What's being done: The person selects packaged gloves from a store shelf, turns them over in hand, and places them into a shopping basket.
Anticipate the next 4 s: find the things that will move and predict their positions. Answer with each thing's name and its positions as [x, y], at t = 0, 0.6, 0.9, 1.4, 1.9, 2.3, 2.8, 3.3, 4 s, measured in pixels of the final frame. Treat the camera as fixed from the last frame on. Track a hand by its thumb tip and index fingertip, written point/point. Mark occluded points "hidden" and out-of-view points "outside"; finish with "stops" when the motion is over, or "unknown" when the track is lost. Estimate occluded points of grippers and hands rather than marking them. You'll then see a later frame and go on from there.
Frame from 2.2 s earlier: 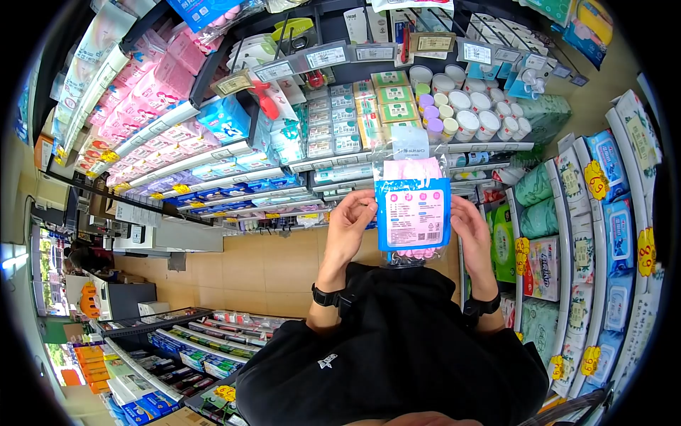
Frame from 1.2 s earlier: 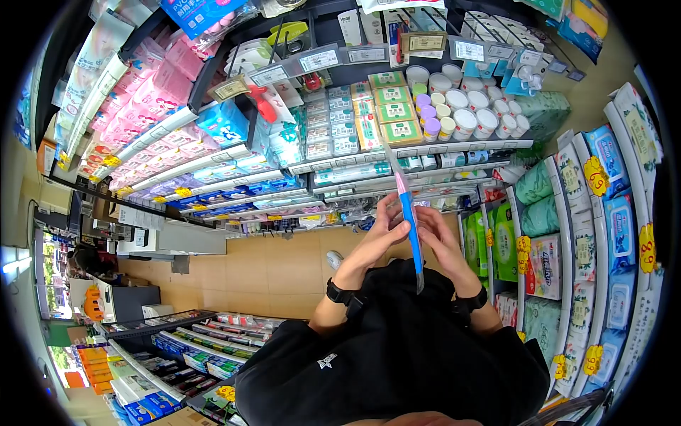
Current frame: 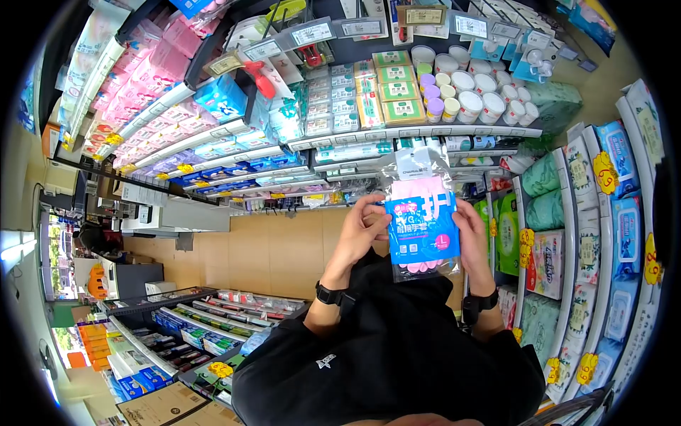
pink PVC gloves in blue packet: [421, 219] [417, 230] [437, 259] [463, 344] [466, 379] [494, 399] outside outside outside
left hand: [389, 218]/[384, 198] [384, 230]/[383, 214] [404, 261]/[405, 242] [437, 343]/[442, 324] [443, 378]/[452, 361] [484, 395]/[495, 381] outside/[515, 422] outside outside/[530, 423]
right hand: [455, 215]/[450, 201] [450, 246]/[451, 216] [468, 278]/[474, 253] [479, 364]/[492, 345] [477, 397]/[491, 382] [492, 415]/[507, 404] outside outside outside

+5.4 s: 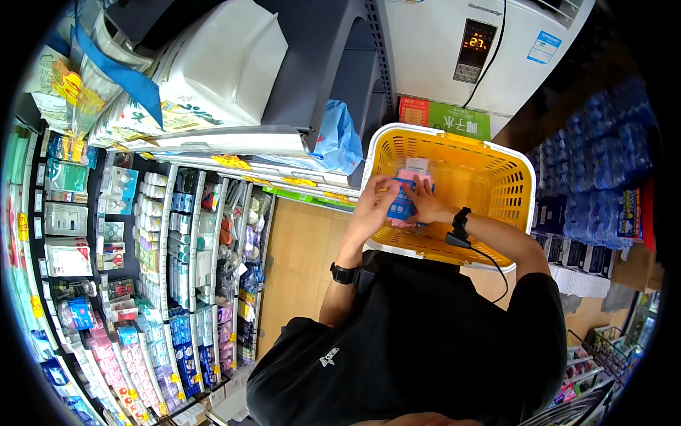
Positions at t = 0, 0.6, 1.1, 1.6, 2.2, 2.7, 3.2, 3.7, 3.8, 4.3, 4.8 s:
pink PVC gloves in blue packet: [410, 196] [408, 197] [393, 204] [393, 204] hidden hidden hidden hidden hidden hidden hidden
left hand: [395, 187]/[390, 178] [381, 196]/[375, 183] [353, 229]/[345, 203] [231, 290]/[215, 269] [189, 365]/[182, 359] [181, 372]/[178, 367] [153, 348]/[151, 344] [146, 333]/[144, 331] [144, 335]/[141, 333] [106, 333]/[104, 335] [90, 325]/[88, 328]
right hand: [408, 222]/[406, 182] [409, 221]/[401, 183] [403, 241]/[386, 216] [285, 322]/[266, 276] [192, 354]/[181, 334] [168, 349]/[164, 330] [143, 315]/[139, 303] [133, 296]/[132, 293] [130, 297]/[129, 294] [95, 309]/[92, 306] [90, 312]/[83, 303]

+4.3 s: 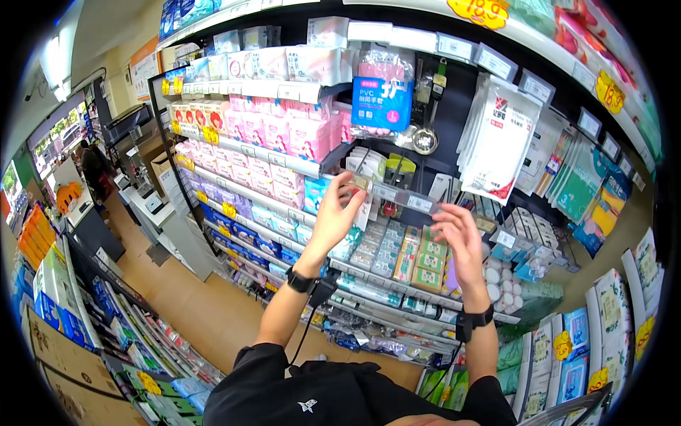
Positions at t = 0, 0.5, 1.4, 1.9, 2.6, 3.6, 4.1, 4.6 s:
pink PVC gloves in blue packet: [382, 99] [382, 99] [391, 101] [382, 101] [378, 110] [397, 303] [412, 357] [416, 369]
left hand: [363, 194]/[351, 175] [371, 132]/[357, 115] [364, 122]/[367, 123] [350, 120]/[355, 119] [338, 139]/[342, 124] [365, 302]/[375, 299] [378, 357]/[388, 350] [383, 365]/[393, 356]
right hand: [447, 227]/[445, 206] [397, 147]/[410, 131] [405, 130]/[403, 128] [399, 132]/[395, 131] [396, 156]/[395, 152] [419, 339]/[422, 328] [429, 388]/[435, 376] [430, 400]/[448, 381]

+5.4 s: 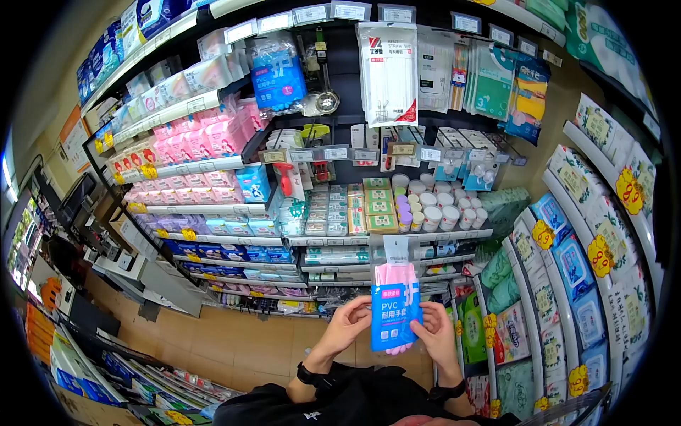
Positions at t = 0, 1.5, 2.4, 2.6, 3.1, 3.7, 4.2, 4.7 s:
pink PVC gloves in blue packet: [396, 304] [397, 308] [399, 312] [399, 313] [399, 318] [397, 338] [414, 324] [441, 328]
left hand: [372, 315]/[377, 297] [368, 313]/[368, 302] [368, 316]/[369, 305] [367, 316]/[370, 306] [368, 321]/[372, 310] [393, 339]/[396, 323] [390, 328]/[389, 316] [421, 320]/[425, 310]
right hand: [413, 324]/[421, 305] [425, 324]/[428, 306] [427, 327]/[431, 309] [428, 327]/[431, 309] [423, 333]/[434, 315] [401, 343]/[401, 327] [435, 335]/[430, 326] [457, 348]/[460, 337]

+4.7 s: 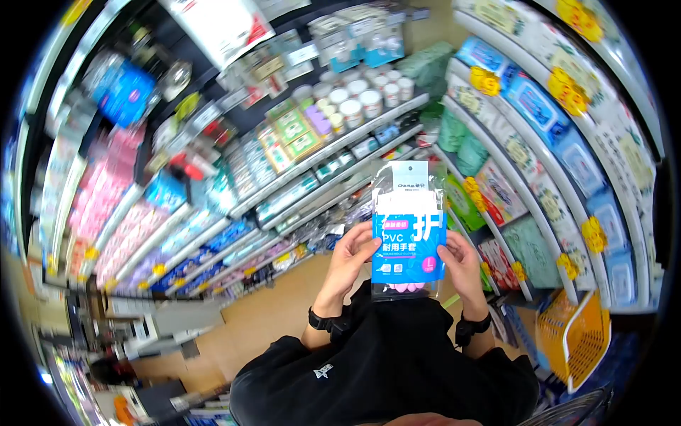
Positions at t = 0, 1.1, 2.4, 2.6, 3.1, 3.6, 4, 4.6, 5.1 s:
pink PVC gloves in blue packet: [409, 235] [527, 334] [585, 374] [595, 350] [585, 330] [575, 324] [571, 328] [565, 338] [566, 338]
left hand: [378, 240]/[380, 224] [524, 314]/[531, 309] [585, 363]/[587, 355] [593, 345]/[593, 333] [587, 330]/[584, 309] [582, 327]/[576, 309] [580, 333]/[572, 317] [586, 330]/[578, 317] [587, 331]/[579, 320]
right hand: [439, 248]/[437, 233] [524, 361]/[536, 355] [578, 397]/[585, 390] [591, 372]/[598, 364] [582, 349]/[585, 339] [569, 340]/[573, 329] [563, 344]/[567, 334] [566, 350]/[571, 339] [556, 355]/[553, 349]

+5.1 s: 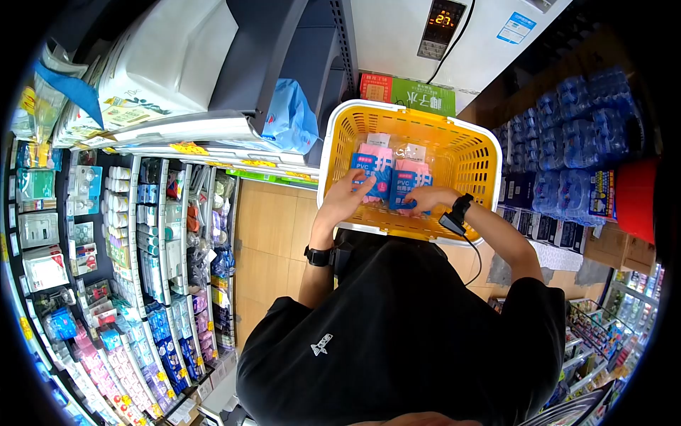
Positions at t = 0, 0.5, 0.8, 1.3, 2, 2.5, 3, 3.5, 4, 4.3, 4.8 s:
left hand: [374, 181]/[363, 173] [374, 184]/[362, 175] [374, 186]/[362, 176] [377, 183]/[376, 165] [378, 253]/[376, 229] [252, 318]/[245, 300] [188, 373]/[181, 364] [187, 380]/[183, 374] [150, 359]/[145, 354] [144, 351]/[141, 347] [125, 360]/[122, 357]
right hand: [406, 216]/[407, 207] [406, 203]/[397, 189] [406, 202]/[399, 186] [412, 196]/[402, 178] [468, 267]/[458, 227] [309, 325]/[286, 289] unknown

